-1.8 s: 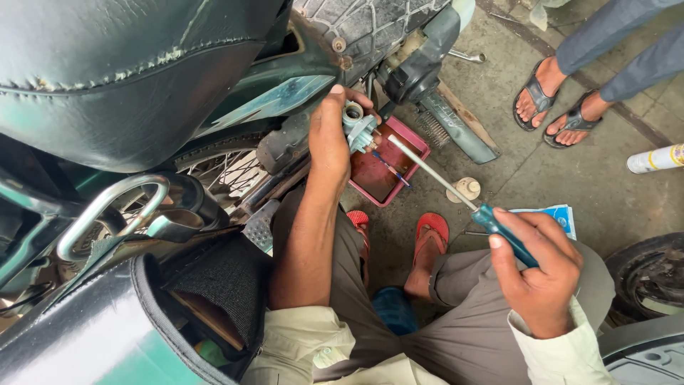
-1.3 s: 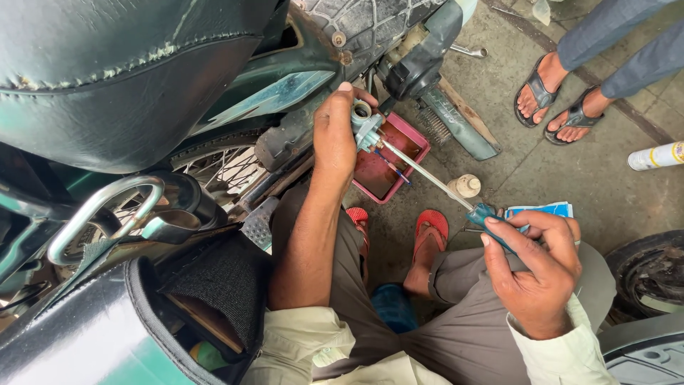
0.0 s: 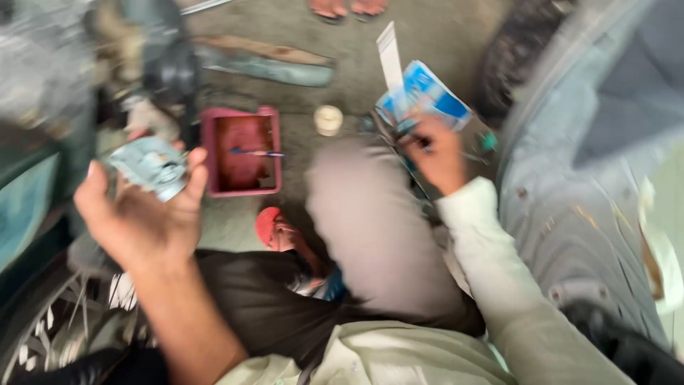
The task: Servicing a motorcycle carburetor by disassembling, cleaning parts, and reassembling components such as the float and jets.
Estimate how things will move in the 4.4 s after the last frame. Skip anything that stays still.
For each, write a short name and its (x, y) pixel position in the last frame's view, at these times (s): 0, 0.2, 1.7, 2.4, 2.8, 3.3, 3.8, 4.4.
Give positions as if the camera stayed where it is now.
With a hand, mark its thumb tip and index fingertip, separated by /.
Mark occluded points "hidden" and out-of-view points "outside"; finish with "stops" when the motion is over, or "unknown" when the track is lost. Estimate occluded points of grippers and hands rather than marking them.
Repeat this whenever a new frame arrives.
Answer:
grey metal carburetor body: (152, 167) (194, 161) (251, 219) (269, 214) (244, 249) (217, 300) (201, 299) (204, 298)
teal-handled screwdriver: (399, 98) (405, 157) hidden hidden hidden hidden hidden hidden
cream ring-shaped carburetor float: hidden hidden hidden (404, 97) (357, 194) (269, 228) (241, 249) (250, 256)
left hand: (82, 167)/(145, 136) (154, 162)/(190, 141) (224, 195)/(240, 201) (250, 189)/(262, 192) (224, 215)/(233, 215) (241, 260)/(218, 254) (226, 262)/(208, 257) (233, 276)/(220, 269)
right hand: (403, 146)/(405, 135) (400, 195)/(402, 182) (415, 111)/(411, 101) (418, 95)/(414, 95) (371, 150)/(362, 159) (307, 230)/(295, 227) (288, 211)/(279, 224) (300, 186)/(293, 184)

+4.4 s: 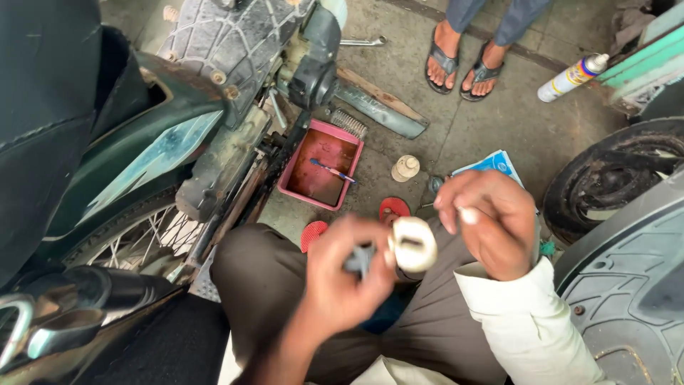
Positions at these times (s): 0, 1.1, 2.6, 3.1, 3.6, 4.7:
grey metal carburetor body: (360, 261) (371, 234) (338, 217) (342, 221) (352, 217) (345, 225)
cream ring-shaped carburetor float: (413, 245) (413, 206) (375, 188) (382, 193) (388, 191) (389, 201)
left hand: (389, 254)/(385, 244) (396, 217)/(396, 204) (359, 198)/(357, 188) (367, 202)/(364, 192) (374, 200)/(371, 189) (373, 212)/(370, 199)
right hand: (462, 209)/(458, 205) (451, 199)/(437, 201) (459, 243)/(468, 227) (462, 256)/(468, 241) (541, 216)/(542, 208) (525, 239)/(531, 228)

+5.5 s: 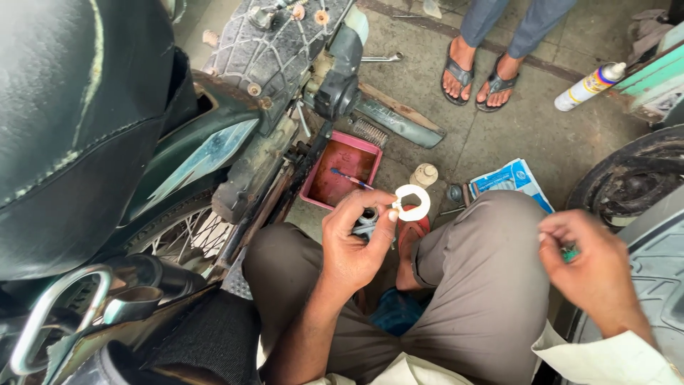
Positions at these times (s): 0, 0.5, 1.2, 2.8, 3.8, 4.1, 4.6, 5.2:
grey metal carburetor body: (367, 224) (371, 226) (374, 224) (358, 230) (348, 229) stops
cream ring-shaped carburetor float: (411, 202) (415, 206) (415, 202) (396, 206) (395, 217) stops
left hand: (393, 211)/(392, 198) (398, 212)/(395, 202) (401, 209)/(398, 197) (381, 214)/(378, 203) (373, 218)/(376, 204) stops
right hand: (542, 237)/(547, 223) (544, 236)/(548, 224) (433, 238)/(427, 223) unknown

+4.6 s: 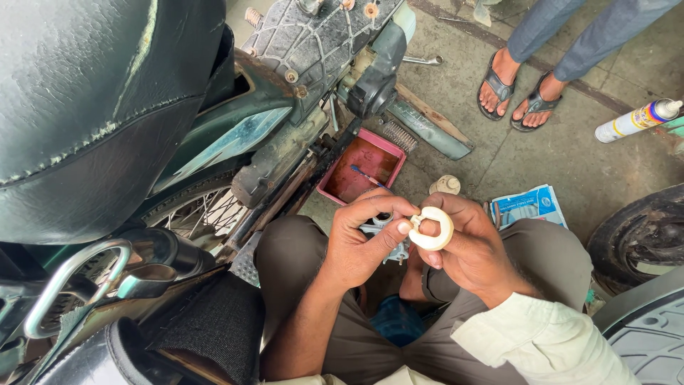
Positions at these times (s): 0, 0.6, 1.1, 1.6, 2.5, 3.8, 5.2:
grey metal carburetor body: (383, 232) (381, 232) (373, 222) (375, 221) (395, 206) (434, 306) (400, 215)
cream ring-shaped carburetor float: (431, 228) (430, 228) (423, 211) (423, 209) (468, 179) (496, 175) (421, 206)
left hand: (411, 227)/(415, 213) (411, 225)/(415, 213) (404, 213)/(404, 201) (405, 212)/(404, 201) (391, 220)/(380, 160) (393, 303)/(427, 234) (365, 185)/(401, 192)
right hand: (430, 227)/(423, 224) (428, 224)/(420, 222) (443, 224)/(445, 194) (430, 230)/(440, 198) (471, 201)/(497, 177) (498, 196)/(533, 168) (431, 228)/(448, 198)

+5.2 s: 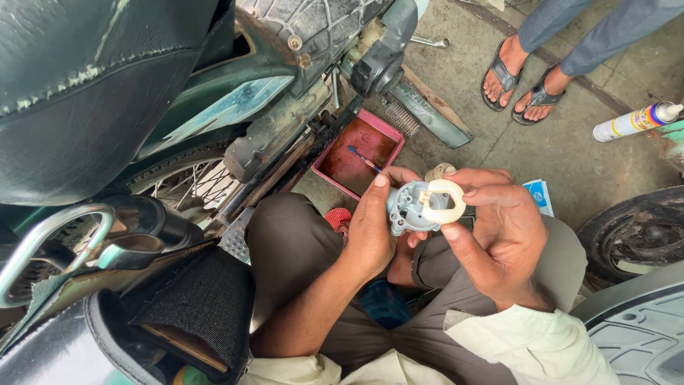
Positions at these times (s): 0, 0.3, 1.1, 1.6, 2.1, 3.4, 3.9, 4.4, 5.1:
grey metal carburetor body: (411, 209) (414, 213) (416, 208) (417, 211) (420, 210) (435, 219) (378, 197) (375, 207) (357, 189)
cream ring-shaped carburetor float: (441, 201) (432, 204) (436, 200) (438, 202) (445, 201) (417, 182) (423, 187) (421, 211) (385, 167)
left hand: (378, 175)/(415, 185) (382, 177)/(420, 189) (382, 176)/(418, 183) (385, 179)/(422, 185) (386, 178)/(423, 186) (460, 221)/(446, 192) (363, 163)/(378, 169) (406, 203)/(411, 193) (366, 162)/(372, 160)
right hand: (449, 225)/(471, 195) (441, 227)/(463, 197) (447, 221)/(463, 195) (448, 223)/(465, 197) (457, 221)/(473, 195) (441, 185)/(417, 178) (436, 199)/(425, 199) (422, 231)/(426, 213) (344, 318)/(354, 308)

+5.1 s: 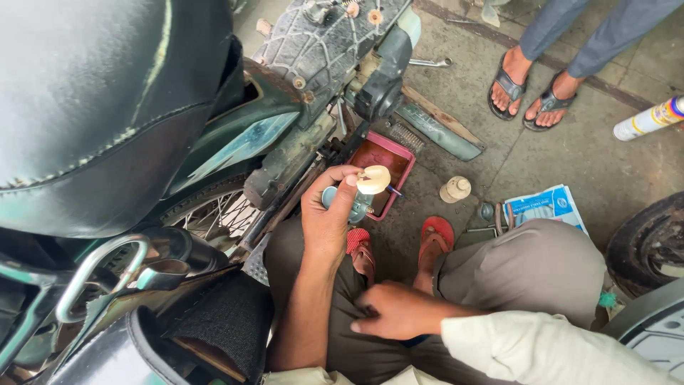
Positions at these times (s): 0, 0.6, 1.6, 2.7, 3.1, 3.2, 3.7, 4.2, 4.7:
grey metal carburetor body: (348, 203) (361, 203) (370, 209) (375, 228) (377, 232) (377, 233) (380, 233) stops
cream ring-shaped carburetor float: (373, 180) (385, 178) (394, 184) (428, 219) (432, 227) stops
left hand: (353, 178)/(360, 174) (362, 178)/(371, 173) (371, 185)/(383, 181) (405, 220)/(405, 207) (412, 229)/(412, 211) (412, 229)/(413, 212) (414, 228)/(416, 210) stops
right hand: (354, 329)/(365, 318) (387, 333)/(397, 328) (424, 260)/(417, 255) (437, 226)/(433, 203) (436, 227)/(434, 201) (434, 224)/(434, 201) (436, 224)/(438, 203) (436, 228)/(437, 205) (434, 227)/(448, 201)

